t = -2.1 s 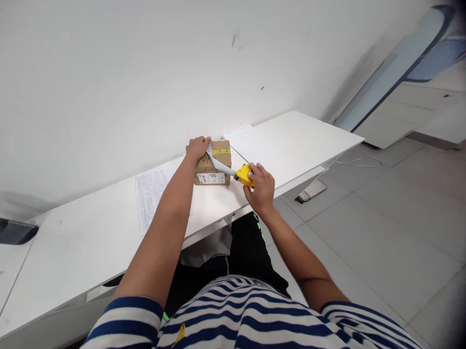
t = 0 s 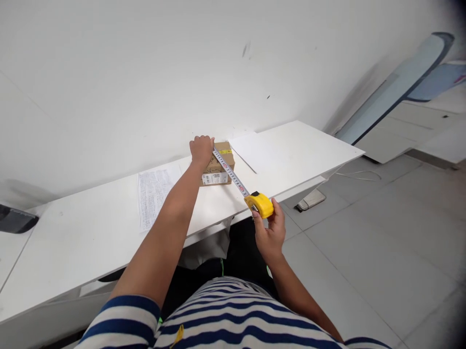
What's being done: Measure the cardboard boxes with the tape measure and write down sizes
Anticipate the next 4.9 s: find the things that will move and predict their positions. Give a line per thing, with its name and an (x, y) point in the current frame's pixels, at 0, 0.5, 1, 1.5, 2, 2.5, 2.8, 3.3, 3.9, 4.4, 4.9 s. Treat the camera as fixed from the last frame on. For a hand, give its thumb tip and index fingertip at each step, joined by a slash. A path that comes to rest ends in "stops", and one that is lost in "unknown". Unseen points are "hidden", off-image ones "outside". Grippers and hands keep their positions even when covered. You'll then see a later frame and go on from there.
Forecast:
yellow tape measure: (260, 205) (255, 222) (259, 228) (233, 194) (267, 160) (245, 161) (227, 183) (152, 244) (154, 191) (166, 194) (171, 194)
cardboard box with yellow tape: (218, 163) (213, 164) (194, 178) (207, 178) stops
red and black pen: hidden (175, 212) (175, 212) (175, 212) (175, 212) (175, 212) (175, 212) (175, 212) (185, 212) (186, 204) (188, 206)
left hand: (213, 138)/(212, 144) (225, 161)/(215, 150) (193, 188)/(183, 179) (226, 209)/(223, 212) (181, 172)/(179, 183) (176, 173)/(170, 184) (174, 213)/(177, 225) (130, 249)/(149, 239) (146, 184)/(148, 192) (169, 192)/(162, 196) (172, 192)/(167, 182)
right hand: (253, 213)/(270, 198) (265, 217)/(261, 213) (257, 219)/(252, 215) (249, 191)/(237, 179) (278, 159)/(272, 148) (254, 160)/(253, 147) (234, 192)/(236, 166) (170, 216)/(166, 213) (179, 204)/(174, 202) (169, 208)/(178, 211) (169, 210)/(180, 213)

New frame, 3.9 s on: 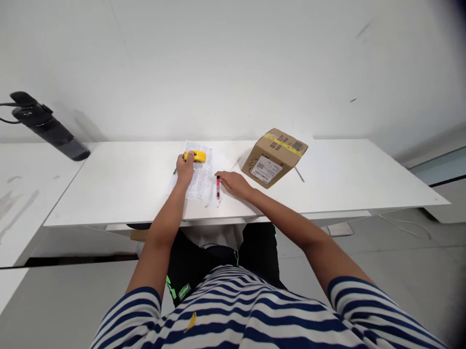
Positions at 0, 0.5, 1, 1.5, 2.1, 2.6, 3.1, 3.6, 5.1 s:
yellow tape measure: (195, 156) (204, 163) (209, 165) (204, 162) (208, 162) (207, 162) (209, 162) (209, 163) hidden
red and black pen: (218, 187) (222, 181) (224, 183) (224, 183) (224, 184) (223, 182) (225, 182) (225, 183) (229, 160)
left hand: (191, 147)/(189, 156) (208, 162)/(199, 164) (212, 163)/(209, 152) (215, 166)/(203, 148) (218, 167)/(210, 156) (217, 164)/(209, 157) (214, 161)/(209, 155) (219, 170)/(209, 154) unknown
right hand: (216, 178)/(210, 175) (206, 178)/(213, 185) (205, 179)/(214, 187) (206, 179)/(214, 187) (207, 178)/(215, 187) (207, 178)/(214, 187) (207, 177)/(216, 187) (209, 177)/(218, 187) (228, 169)/(242, 162)

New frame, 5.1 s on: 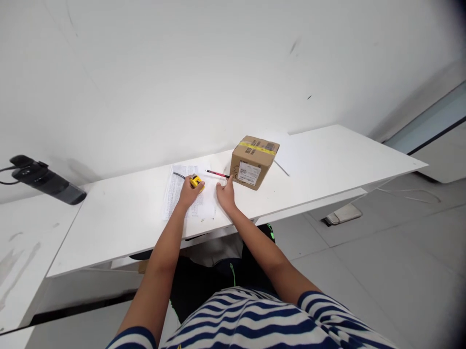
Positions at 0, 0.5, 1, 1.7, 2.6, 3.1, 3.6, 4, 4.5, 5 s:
yellow tape measure: hidden (196, 182) (205, 180) (220, 178) (336, 156) (400, 177) (356, 168) (310, 157) (282, 159) (284, 158)
right hand: (219, 183)/(230, 173) (211, 189)/(212, 177) (198, 198)/(202, 180) (213, 185)/(217, 172) (342, 150)/(350, 146) (413, 168)/(446, 161) (362, 164)/(380, 156) (318, 150)/(315, 146) (292, 154)/(286, 152) (290, 151)/(284, 150)

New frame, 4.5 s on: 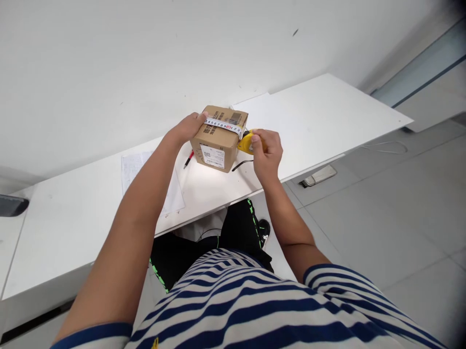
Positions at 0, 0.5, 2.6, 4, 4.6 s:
yellow tape measure: (248, 142) (249, 140) (266, 224) (247, 234) (274, 170)
cardboard box with yellow tape: (218, 139) (218, 139) (214, 132) (237, 153) (242, 159)
left hand: (206, 111)/(205, 121) (207, 110)/(203, 123) (220, 123)/(206, 101) (219, 144)/(221, 147) (243, 164)/(246, 167)
right hand: (256, 138)/(251, 133) (252, 135)/(248, 131) (260, 227)/(268, 215) (243, 236)/(249, 225) (264, 186)/(277, 151)

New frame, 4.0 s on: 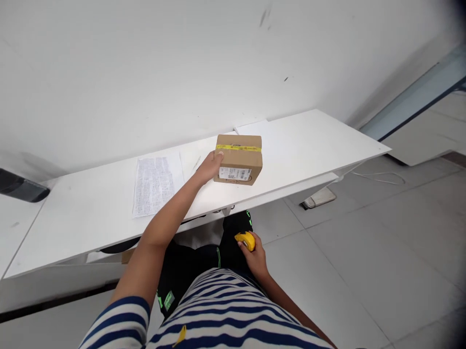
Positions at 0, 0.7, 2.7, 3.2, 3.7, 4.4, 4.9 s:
yellow tape measure: (245, 240) (262, 161) (284, 146) (282, 146) (275, 149) (243, 212) (220, 227)
cardboard box with yellow tape: (238, 159) (226, 171) stops
left hand: (224, 150)/(225, 154) (240, 154)/(244, 162) (222, 152)/(216, 155) (222, 152)/(213, 157) (163, 154)/(157, 165) (191, 212)/(185, 224) (209, 221)/(213, 239)
right hand: (241, 241)/(248, 232) (255, 173)/(264, 146) (280, 151)/(278, 140) (274, 147)/(278, 145) (269, 148)/(271, 139) (235, 210)/(244, 196) (211, 231)/(216, 214)

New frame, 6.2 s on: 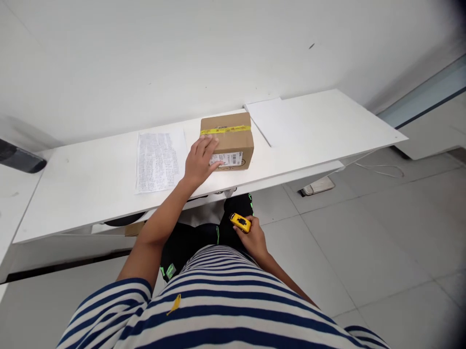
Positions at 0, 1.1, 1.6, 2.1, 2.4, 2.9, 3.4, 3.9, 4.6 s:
yellow tape measure: (241, 223) (234, 220) (230, 220) (232, 186) (231, 169) (232, 168) (289, 102) (234, 115) (232, 122)
cardboard box with yellow tape: (227, 142) (214, 143) (219, 147) (206, 148) stops
left hand: (222, 162)/(217, 141) (204, 169)/(190, 159) (209, 181)/(197, 166) (223, 194)/(220, 197) (215, 186)/(211, 197) (223, 174)/(211, 187) (123, 177)/(123, 184) (204, 146)/(194, 157) (203, 146)/(195, 159)
right hand: (236, 226)/(244, 221) (232, 224)/(238, 219) (226, 224)/(234, 218) (236, 187)/(215, 168) (240, 169)/(230, 163) (242, 167)/(231, 163) (289, 111)/(289, 99) (244, 119)/(235, 111) (240, 126)/(232, 114)

